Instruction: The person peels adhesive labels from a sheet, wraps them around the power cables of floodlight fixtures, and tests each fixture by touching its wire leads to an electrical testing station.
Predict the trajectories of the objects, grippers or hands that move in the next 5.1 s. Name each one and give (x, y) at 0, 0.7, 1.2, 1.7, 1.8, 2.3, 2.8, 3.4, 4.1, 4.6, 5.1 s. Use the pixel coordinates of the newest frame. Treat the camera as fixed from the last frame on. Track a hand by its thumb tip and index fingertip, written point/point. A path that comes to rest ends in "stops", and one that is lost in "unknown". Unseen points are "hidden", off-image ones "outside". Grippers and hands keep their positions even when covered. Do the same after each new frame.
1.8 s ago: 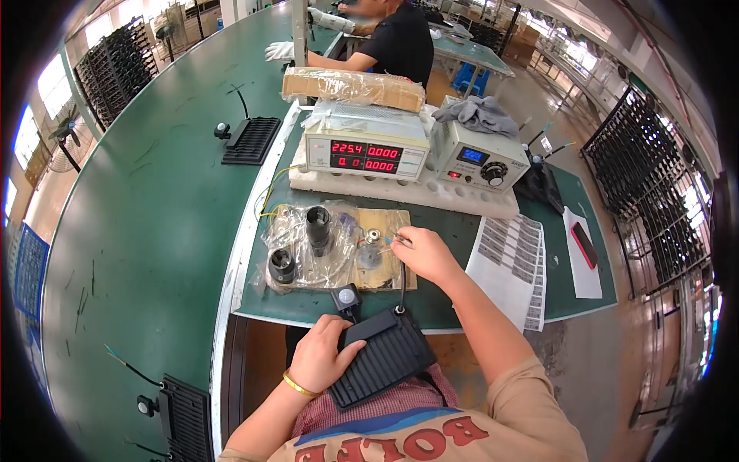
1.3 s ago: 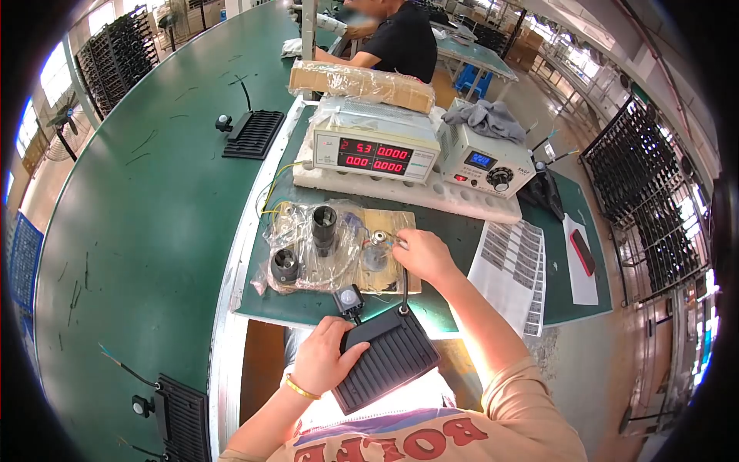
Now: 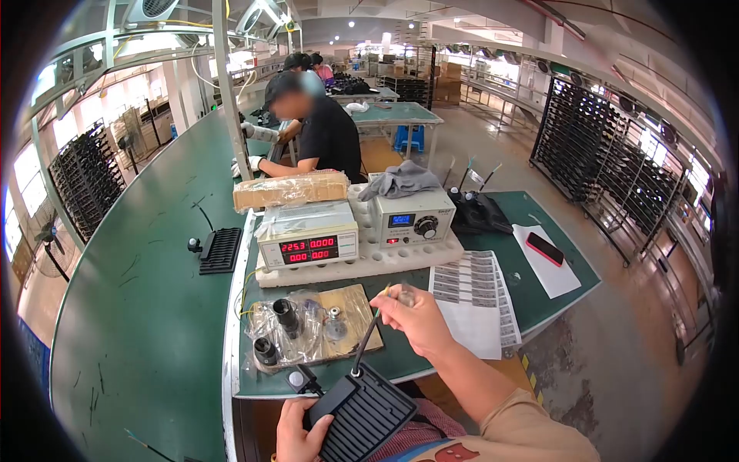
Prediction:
black floodlight with sensor and cable: (364, 418) (213, 419) (209, 445) (232, 257) stops
small metal snips: (403, 297) (415, 335) (420, 341) (420, 322) (440, 315) hidden hidden hidden hidden hidden hidden
left hand: (330, 418)/(317, 404) (185, 428)/(175, 426) (189, 448)/(178, 445) (221, 409)/(215, 402) (305, 380)/(306, 375) (494, 332)/(500, 312) stops
right hand: (378, 301)/(374, 305) (403, 313)/(397, 313) (411, 322)/(405, 322) (411, 326)/(405, 327) (436, 320)/(430, 320) (506, 300)/(511, 301) (502, 303)/(507, 304) (499, 299)/(505, 307) (496, 300)/(502, 306) (493, 298)/(505, 309) (491, 296)/(500, 304)

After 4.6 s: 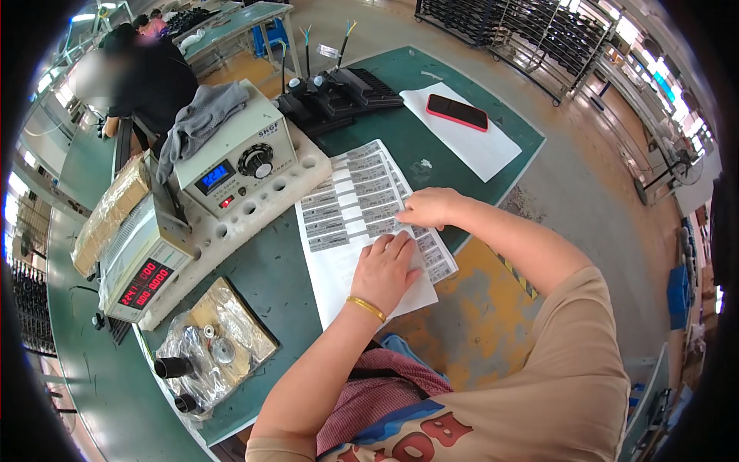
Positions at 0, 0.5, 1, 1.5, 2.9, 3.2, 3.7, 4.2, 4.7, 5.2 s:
silver printed adhesive label: (383, 226) (380, 227) (254, 209) (249, 401) (246, 414) (243, 412) (242, 407) stops
small metal snips: hidden hidden (384, 244) (318, 407) (288, 417) (286, 412) (286, 414) (288, 412) stops
left hand: (416, 272)/(413, 243) (415, 272)/(412, 243) (409, 273)/(405, 248) (257, 385)/(251, 369) (247, 408)/(251, 394) (242, 410)/(245, 395) (241, 403)/(244, 389) stops
right hand: (397, 217)/(421, 223) (392, 217)/(410, 222) (341, 211)/(350, 229) (283, 385)/(296, 394) (274, 420)/(268, 397) (272, 417)/(268, 401) (272, 417)/(264, 395) (276, 417)/(267, 393) (272, 412)/(265, 391) (274, 410)/(269, 394)

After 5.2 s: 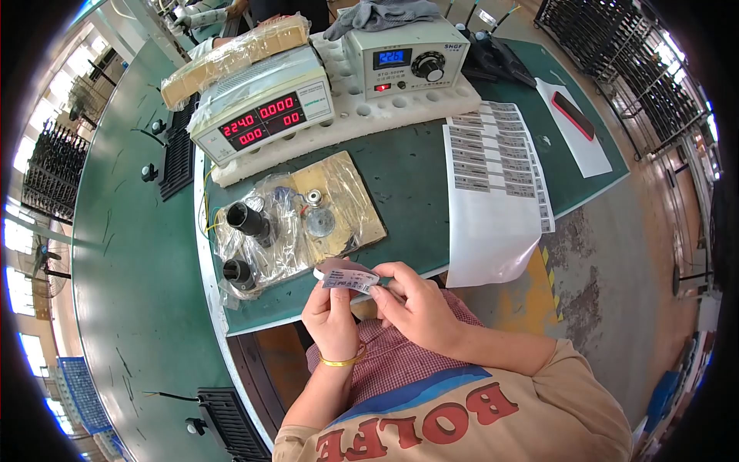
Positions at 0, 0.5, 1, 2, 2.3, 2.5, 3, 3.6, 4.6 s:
black floodlight with sensor and cable: (177, 167) (177, 167) (177, 167) (177, 167) (177, 167) (177, 167) (157, 187) (162, 325) (179, 341)
silver printed adhesive label: (348, 277) (347, 276) (347, 275) (349, 275) (344, 278) (330, 285) (328, 257) (236, 287) (123, 280)
small metal snips: (395, 296) (394, 296) (394, 295) (394, 290) (392, 290) (379, 316) (376, 304) hidden hidden
left hand: (338, 279)/(349, 268) (333, 276)/(346, 270) (337, 276)/(349, 267) (335, 280)/(345, 271) (334, 284)/(342, 271) (313, 290)/(328, 262) (171, 218)/(167, 211) (191, 350)/(188, 354) (128, 296)/(129, 291)
right hand: (377, 293)/(375, 276) (376, 294)/(375, 268) (375, 292)/(377, 274) (376, 291)/(380, 279) (373, 291)/(373, 285) (362, 296)/(358, 294) (350, 278)/(346, 276) (247, 295)/(245, 288) (121, 272)/(120, 265)

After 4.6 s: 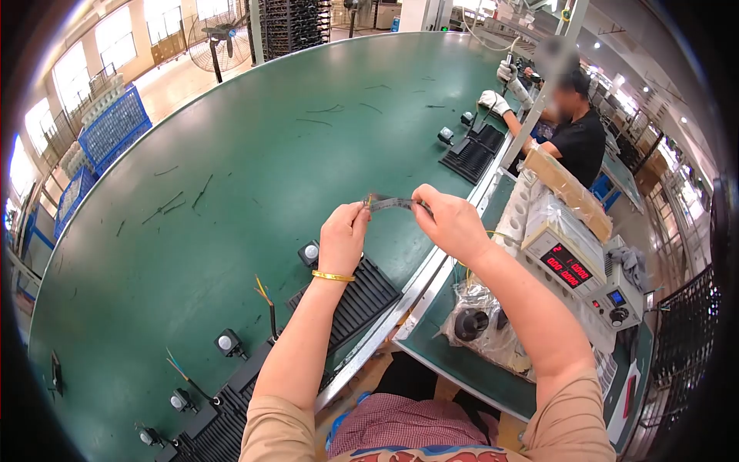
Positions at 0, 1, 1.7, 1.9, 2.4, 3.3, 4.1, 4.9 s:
black floodlight with sensor and cable: (356, 298) (357, 298) (361, 300) (363, 300) (360, 303) (361, 302) (340, 316) (339, 316)
silver printed adhesive label: (390, 203) (377, 237) (377, 234) (380, 231) (380, 232) (386, 231) (361, 243) (358, 252)
left hand: (363, 211)/(364, 207) (351, 216)/(352, 217) (353, 221)/(352, 216) (369, 234)/(358, 215) (369, 242)/(357, 242) (370, 239)/(360, 243) (348, 254)/(341, 260) (345, 254)/(341, 255)
right hand: (417, 206)/(420, 201) (401, 232)/(400, 229) (400, 224)/(398, 221) (399, 222)/(399, 221) (401, 223)/(402, 221) (404, 226)/(406, 222) (381, 216)/(385, 210) (371, 247)/(375, 239)

